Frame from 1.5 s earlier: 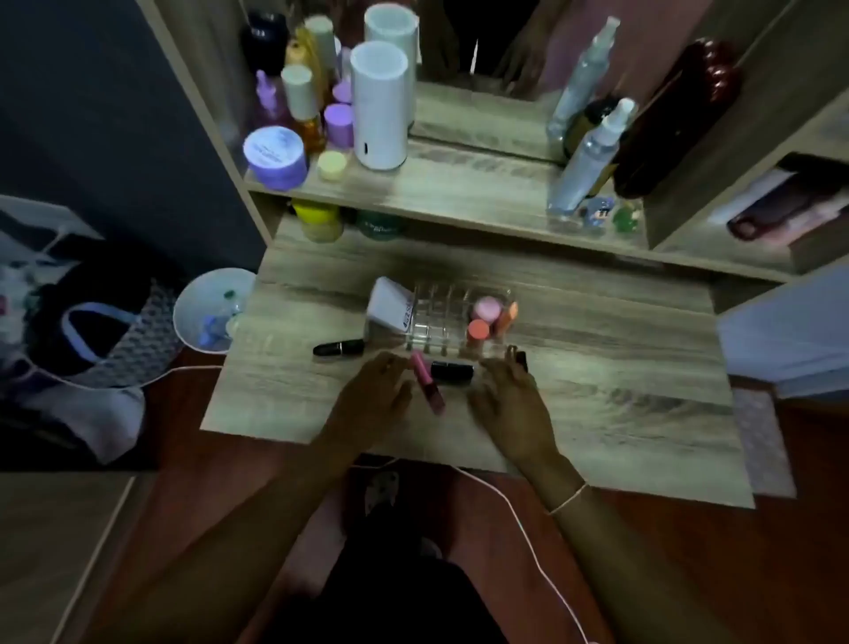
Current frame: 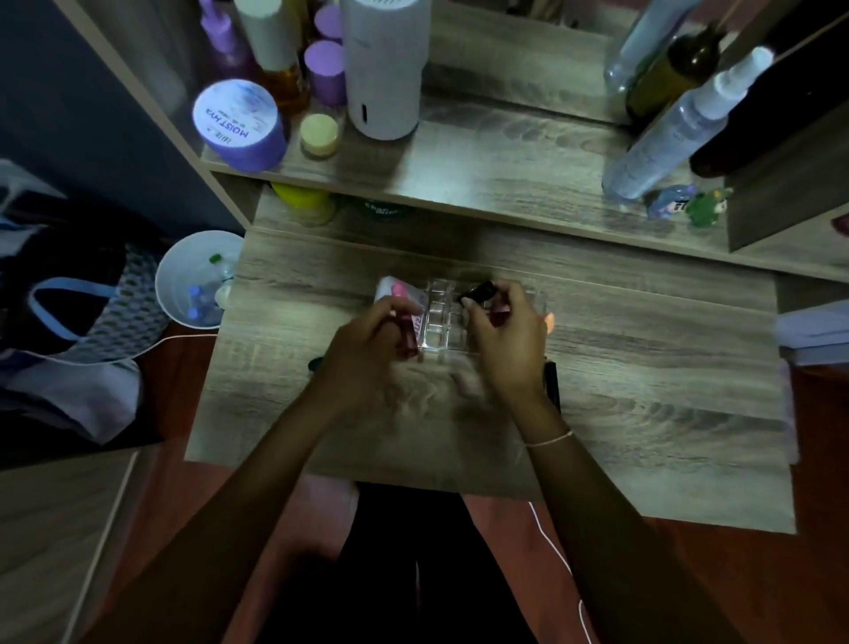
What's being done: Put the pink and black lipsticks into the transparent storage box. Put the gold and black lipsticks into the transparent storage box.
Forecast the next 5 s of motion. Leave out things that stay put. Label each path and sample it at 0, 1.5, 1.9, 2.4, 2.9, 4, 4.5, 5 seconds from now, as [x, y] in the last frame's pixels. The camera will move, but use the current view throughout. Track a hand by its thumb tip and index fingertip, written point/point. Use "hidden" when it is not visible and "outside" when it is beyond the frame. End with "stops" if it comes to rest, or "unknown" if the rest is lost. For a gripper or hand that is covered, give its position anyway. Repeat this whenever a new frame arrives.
pink lipstick: [405, 319] [436, 288] stops
gold lipstick: [552, 397] [552, 397] [552, 397] [552, 397] [543, 391] [426, 307] [424, 316] [435, 303]
slim black lipstick: [552, 385] [552, 385] [552, 385] [552, 385] [584, 397] [494, 310] [484, 315] [477, 310]
left hand: [402, 323]/[425, 315] [450, 296]/[443, 271] [447, 300]/[429, 254] [503, 381]/[497, 370] [539, 409]/[523, 387] [444, 318]/[438, 311] [440, 320]/[435, 310] [429, 327]/[405, 291]
right hand: [468, 303]/[484, 290] [516, 396]/[524, 376] [561, 411]/[574, 392] [586, 413]/[587, 393] [571, 413]/[587, 395] [480, 324]/[485, 314] [471, 324]/[476, 306] [480, 336]/[504, 288]

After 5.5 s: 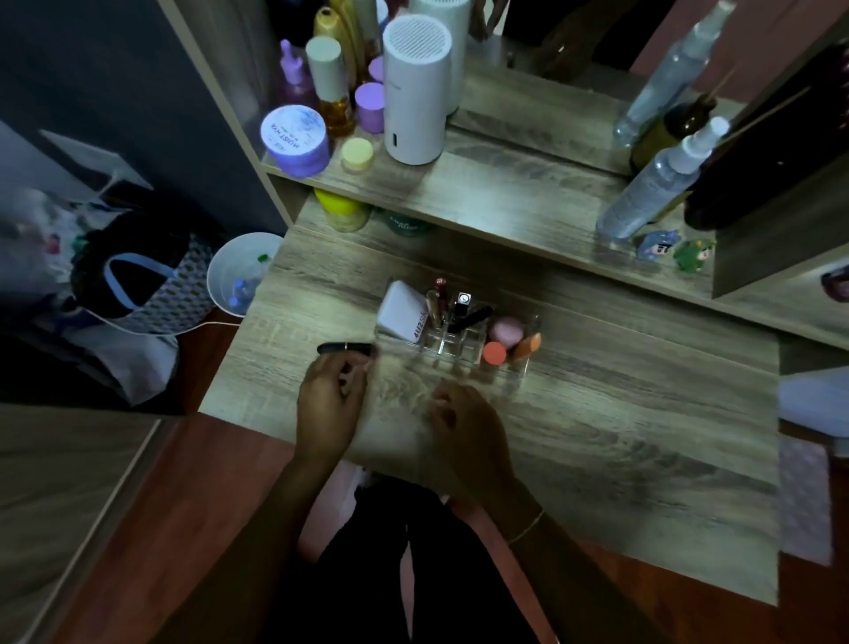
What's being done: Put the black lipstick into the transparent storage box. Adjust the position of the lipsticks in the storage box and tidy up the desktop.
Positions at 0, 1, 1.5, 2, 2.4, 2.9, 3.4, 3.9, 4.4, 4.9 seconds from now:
rounded black lipstick with silver band: [345, 349] [384, 337] [422, 337] [435, 331] [434, 331] [433, 338] [433, 332] [441, 338] stops
left hand: [362, 364]/[366, 363] [388, 347]/[383, 327] [429, 347]/[428, 332] [438, 343]/[437, 324] [437, 342]/[436, 326] [433, 344]/[435, 332] [438, 341]/[434, 322] [381, 324]/[382, 309] [409, 344]/[423, 298] [411, 347]/[439, 299]
right hand: [432, 406]/[433, 399] [419, 434]/[433, 399] [419, 432]/[434, 396] [420, 434]/[435, 397] [426, 424]/[454, 396] [439, 410]/[473, 385] [442, 410]/[476, 385] [474, 366]/[491, 352] [470, 326]/[484, 317] [465, 328]/[473, 314]

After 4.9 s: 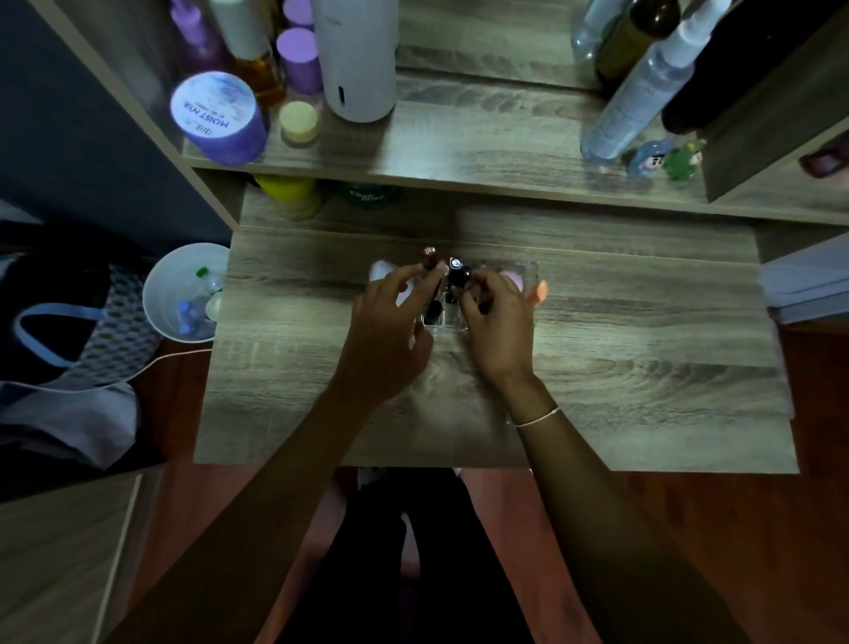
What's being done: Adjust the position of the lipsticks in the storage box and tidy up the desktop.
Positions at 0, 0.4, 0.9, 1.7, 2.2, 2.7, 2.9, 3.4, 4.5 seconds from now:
transparent storage box: [452, 296] [452, 296] [452, 296] [452, 296] [452, 296] [452, 296] [454, 296] [496, 296] [619, 297]
left hand: [418, 329]/[435, 270] [415, 330]/[431, 270] [413, 304]/[417, 240] [412, 301]/[420, 240] [379, 348]/[338, 290] [394, 351]/[364, 298] [395, 354]/[364, 296] [430, 353]/[408, 294] [562, 344]/[532, 299]
right hand: [466, 294]/[470, 278] [463, 298]/[466, 278] [479, 317]/[487, 300] [490, 332]/[495, 315] [495, 351]/[554, 326] [488, 338]/[540, 311] [491, 341]/[541, 313] [532, 339]/[578, 313] [648, 335]/[692, 320]

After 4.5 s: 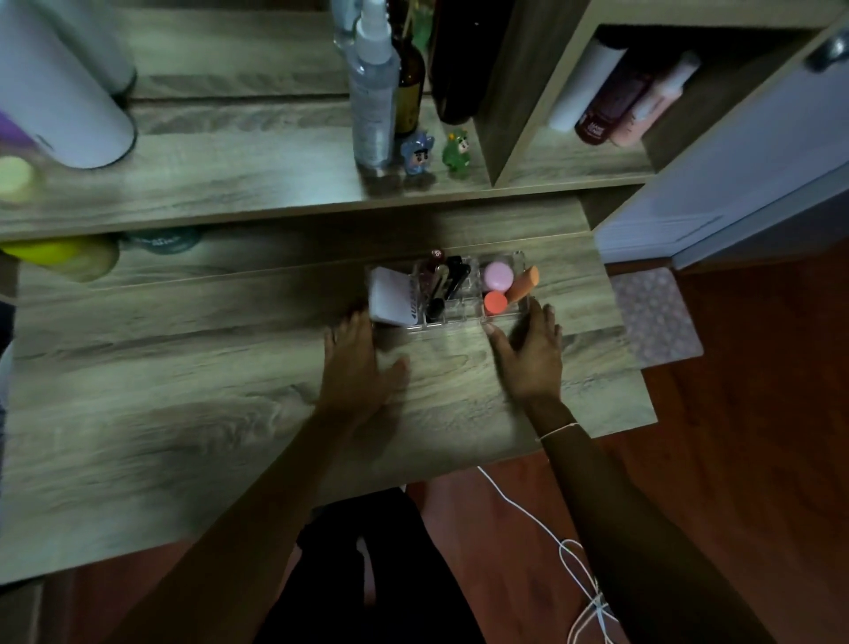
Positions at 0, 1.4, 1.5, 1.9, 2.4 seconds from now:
transparent storage box: [450, 292] [511, 272] stops
left hand: [406, 351]/[373, 310] [472, 339]/[433, 288] stops
right hand: [488, 323]/[531, 299] [540, 301]/[584, 280] stops

